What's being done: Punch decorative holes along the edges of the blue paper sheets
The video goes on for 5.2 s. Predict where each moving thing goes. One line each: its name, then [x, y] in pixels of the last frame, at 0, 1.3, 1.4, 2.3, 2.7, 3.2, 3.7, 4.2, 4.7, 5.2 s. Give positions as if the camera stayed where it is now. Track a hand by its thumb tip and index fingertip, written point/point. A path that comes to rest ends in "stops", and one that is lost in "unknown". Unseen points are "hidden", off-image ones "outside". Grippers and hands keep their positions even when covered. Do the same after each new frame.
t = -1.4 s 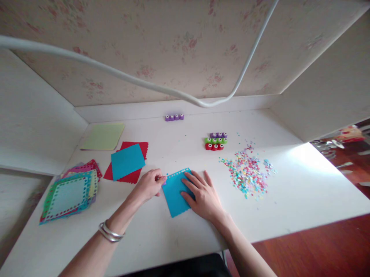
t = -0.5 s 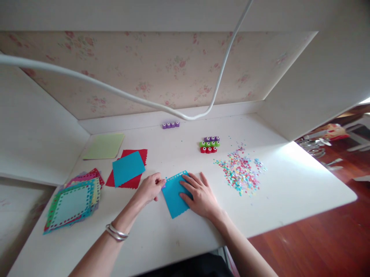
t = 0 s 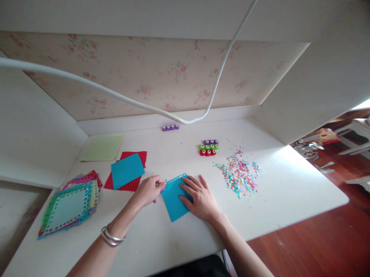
blue paper sheet with punched holes: [177, 197] [177, 197] [178, 198] [186, 202] [185, 203] [189, 207] [189, 199] [188, 186] [184, 190] [185, 201]
purple craft punch: [162, 186] [160, 189] [161, 188] [163, 191] [162, 193] [164, 195] [166, 193] [170, 192] [169, 189] [163, 186]
left hand: [166, 183]/[161, 189] [161, 190]/[163, 184] [162, 190]/[163, 183] [167, 194]/[166, 186] [169, 198]/[167, 187] [169, 197]/[169, 187] [170, 198]/[170, 188] [170, 197]/[172, 187] [172, 192]/[170, 184] [165, 189]/[164, 183]

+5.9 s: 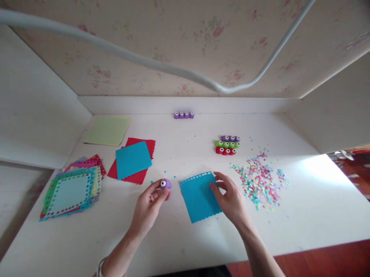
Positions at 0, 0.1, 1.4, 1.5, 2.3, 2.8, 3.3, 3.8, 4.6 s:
blue paper sheet with punched holes: [201, 197] [198, 196] [198, 196] [198, 196] [190, 185] [181, 189] stops
purple craft punch: [165, 185] [165, 185] [224, 133] [222, 132] [216, 136] stops
purple craft punch: [191, 115] [191, 115] [191, 115] [191, 115] [191, 115] [191, 115] [194, 126] [196, 161] [181, 186]
left hand: [168, 188]/[166, 181] [166, 188]/[168, 183] [180, 199]/[185, 190] [179, 198]/[185, 190] [177, 194]/[181, 188] [174, 188]/[173, 182] [172, 186]/[172, 170] [167, 187]/[170, 175] [181, 195]/[180, 181]
right hand: [213, 182]/[213, 173] [214, 181]/[214, 171] [224, 135]/[223, 130] [224, 134]/[222, 131] [215, 133]/[219, 132] [195, 116]/[192, 110] [195, 125]/[193, 126] [200, 163]/[196, 157] [180, 187]/[179, 185]

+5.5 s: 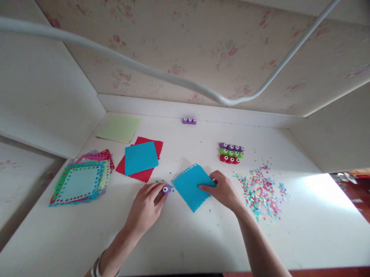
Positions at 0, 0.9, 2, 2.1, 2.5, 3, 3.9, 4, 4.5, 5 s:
blue paper sheet with punched holes: [194, 187] [193, 184] [190, 189] [190, 188] [193, 191] [200, 197] [203, 184] [198, 191] [193, 197] [192, 199]
purple craft punch: [166, 189] [169, 181] [171, 183] [171, 183] [169, 180] [169, 181] [170, 182] stops
left hand: [166, 194]/[168, 185] [168, 185]/[170, 177] stops
right hand: [202, 184]/[211, 186] [204, 186]/[203, 192] [201, 192]/[204, 190] [205, 189]/[208, 184] [202, 186]/[204, 172] [210, 191]/[209, 176] [207, 184]/[207, 189] [203, 188]/[202, 192] [197, 193]/[196, 196] [195, 194]/[196, 198]

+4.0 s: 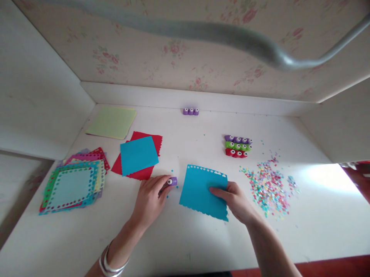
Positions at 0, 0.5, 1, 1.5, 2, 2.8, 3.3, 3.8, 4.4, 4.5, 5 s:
blue paper sheet with punched holes: [204, 191] [199, 198] [198, 200] [193, 195] stops
purple craft punch: [172, 182] [172, 182] [172, 184] [174, 183] [173, 182] [174, 182] [173, 181] [175, 180] [173, 183] [168, 183] [171, 198]
left hand: [172, 186]/[172, 177] [172, 186]/[174, 176] [171, 186]/[174, 177] [173, 189]/[172, 176] [171, 187]/[173, 177] [172, 187]/[173, 178] [173, 188]/[172, 176] [180, 177]/[175, 183] [176, 178]/[172, 182] [172, 178]/[169, 181] [172, 201]/[173, 183]
right hand: [210, 188]/[208, 191] [203, 194]/[202, 197] [202, 195]/[202, 200] [202, 187]/[210, 168] [197, 195]/[192, 182] [197, 195]/[192, 182] [197, 194]/[192, 182] [196, 195]/[192, 183] [197, 196]/[193, 184] [196, 196]/[192, 184] [195, 203]/[191, 186]

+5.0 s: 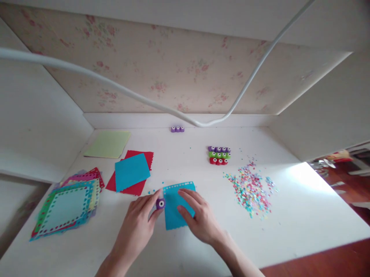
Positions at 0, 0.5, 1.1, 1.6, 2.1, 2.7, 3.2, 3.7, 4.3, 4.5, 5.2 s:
blue paper sheet with punched holes: [180, 205] [180, 205] [180, 205] [180, 205] [180, 205] [197, 194] stops
purple craft punch: [160, 204] [212, 160] [226, 145] stops
purple craft punch: [182, 129] [182, 129] [182, 129] [182, 129] [172, 163] [173, 180] [175, 184] stops
left hand: [161, 208]/[162, 191] [172, 217]/[173, 204] [167, 218]/[173, 212] [170, 219]/[177, 209] [179, 215]/[185, 205] [174, 182]/[175, 176] [174, 188]/[176, 179] stops
right hand: [182, 207]/[177, 191] [216, 159]/[214, 156] [226, 144]/[229, 145] [181, 131]/[180, 126] [171, 163]/[169, 156] [203, 187]/[204, 180] [205, 182]/[203, 180] stops

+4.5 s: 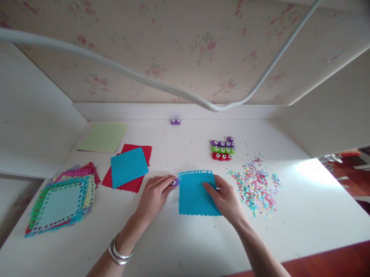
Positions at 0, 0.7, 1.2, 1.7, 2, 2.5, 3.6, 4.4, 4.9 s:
blue paper sheet with punched holes: [198, 193] [199, 194] [198, 195] [195, 196] [191, 198] stops
purple craft punch: [175, 182] [175, 183] [174, 182] [176, 185] [176, 186] [177, 185] [178, 183] [162, 188] [175, 202]
left hand: [175, 186]/[178, 178] [174, 186]/[178, 177] [175, 187]/[178, 178] [176, 192]/[176, 180] [175, 191]/[176, 183] [175, 190]/[177, 183] [182, 180]/[180, 184] [163, 188]/[163, 184] [172, 204]/[176, 187]
right hand: [206, 183]/[204, 179] [206, 183]/[205, 179] [206, 184]/[203, 180] [203, 187]/[208, 173] [194, 196]/[191, 183] [194, 196]/[190, 183] [194, 196]/[190, 183] [194, 198]/[191, 186] [178, 207]/[168, 195]

